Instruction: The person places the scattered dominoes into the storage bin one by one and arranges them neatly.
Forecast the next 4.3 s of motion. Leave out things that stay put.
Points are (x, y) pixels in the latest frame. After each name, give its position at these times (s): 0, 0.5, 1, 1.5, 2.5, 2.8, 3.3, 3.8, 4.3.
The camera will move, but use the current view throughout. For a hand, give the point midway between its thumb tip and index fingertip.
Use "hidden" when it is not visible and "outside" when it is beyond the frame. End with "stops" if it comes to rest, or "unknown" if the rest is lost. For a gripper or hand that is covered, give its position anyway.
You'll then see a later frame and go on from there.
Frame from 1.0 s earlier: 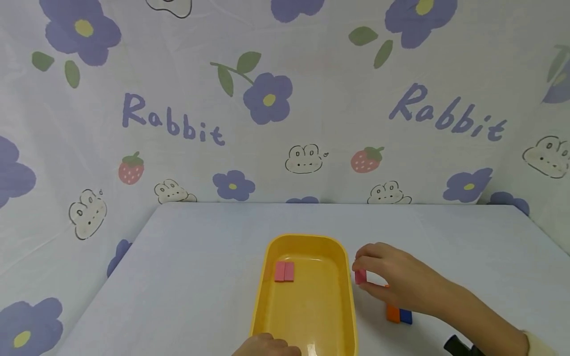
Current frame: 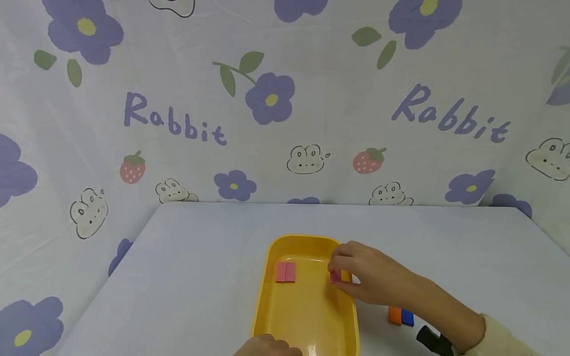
pink domino: (336, 275) (332, 275) (325, 275) (322, 276) (309, 277) (306, 276) (303, 275) (300, 273) (299, 273)
right hand: (334, 274) (330, 273) (323, 275) (319, 274) (309, 274) (306, 273) (305, 272) (299, 267) (298, 268)

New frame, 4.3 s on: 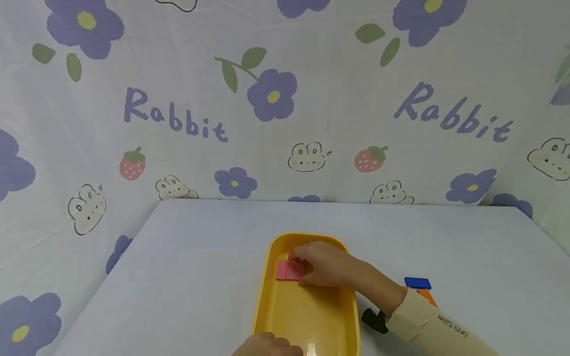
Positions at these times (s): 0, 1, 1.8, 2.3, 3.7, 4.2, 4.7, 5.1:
blue domino: (408, 314) (408, 314) (408, 314) hidden (410, 315) (411, 308) (404, 303) (403, 304)
right hand: (299, 266) (309, 254) (374, 277) unknown

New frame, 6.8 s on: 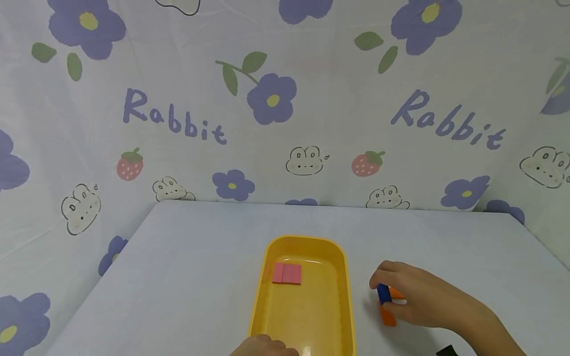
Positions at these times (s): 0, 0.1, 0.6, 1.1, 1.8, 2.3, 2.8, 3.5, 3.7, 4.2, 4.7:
blue domino: (384, 294) (384, 294) (382, 293) (380, 289) (370, 280) (359, 273) (350, 272) (340, 273) (337, 273) (327, 273) (320, 276)
right hand: (374, 292) (374, 292) (373, 290) (370, 285) (363, 277) (353, 272) (345, 270) (335, 269) (333, 270) (324, 269) (318, 272)

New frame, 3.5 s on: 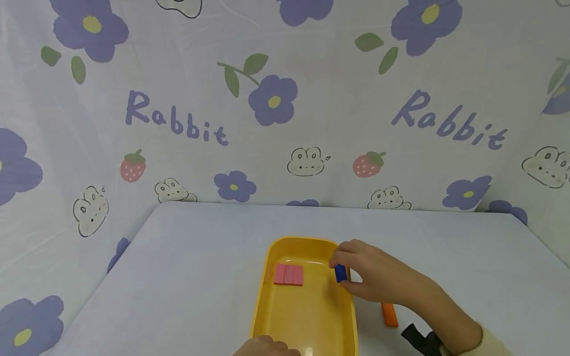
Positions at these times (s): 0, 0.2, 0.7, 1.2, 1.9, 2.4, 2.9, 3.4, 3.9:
blue domino: (341, 273) (338, 273) (329, 273) (321, 276) (315, 278) (312, 276) stops
right hand: (336, 270) (334, 270) (325, 270) (319, 273) (312, 274) (308, 273) (305, 271) (304, 271) (306, 263)

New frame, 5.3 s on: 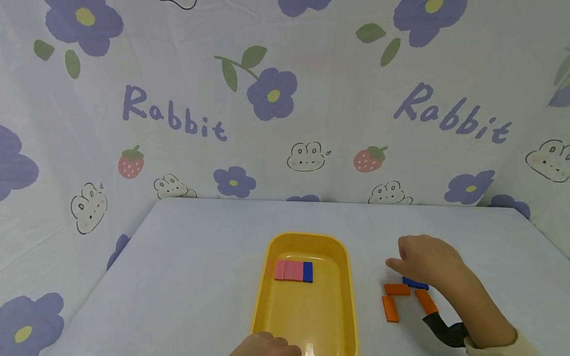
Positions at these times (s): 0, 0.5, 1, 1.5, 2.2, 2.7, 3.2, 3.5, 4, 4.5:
blue domino: (416, 283) (416, 283) (416, 285) hidden hidden (404, 269) (405, 270) (404, 269) (402, 267) (394, 257)
right hand: (391, 257) (397, 261) (398, 266) (401, 268) (400, 264) (396, 265) (397, 267) (397, 266) (392, 263) (383, 254)

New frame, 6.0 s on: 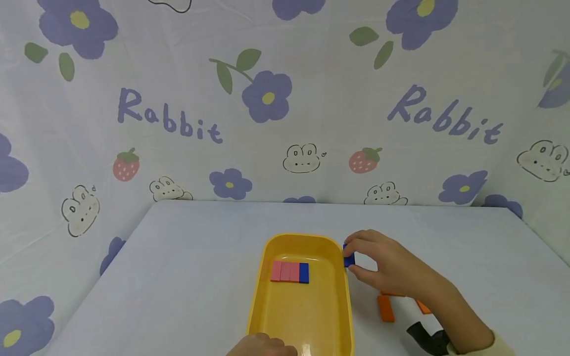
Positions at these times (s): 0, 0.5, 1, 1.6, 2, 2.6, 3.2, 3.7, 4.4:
blue domino: (349, 256) (342, 260) (334, 267) (323, 271) (318, 273) (317, 273) stops
right hand: (346, 258) (340, 263) (333, 267) (322, 268) (316, 269) (315, 269) (313, 269) stops

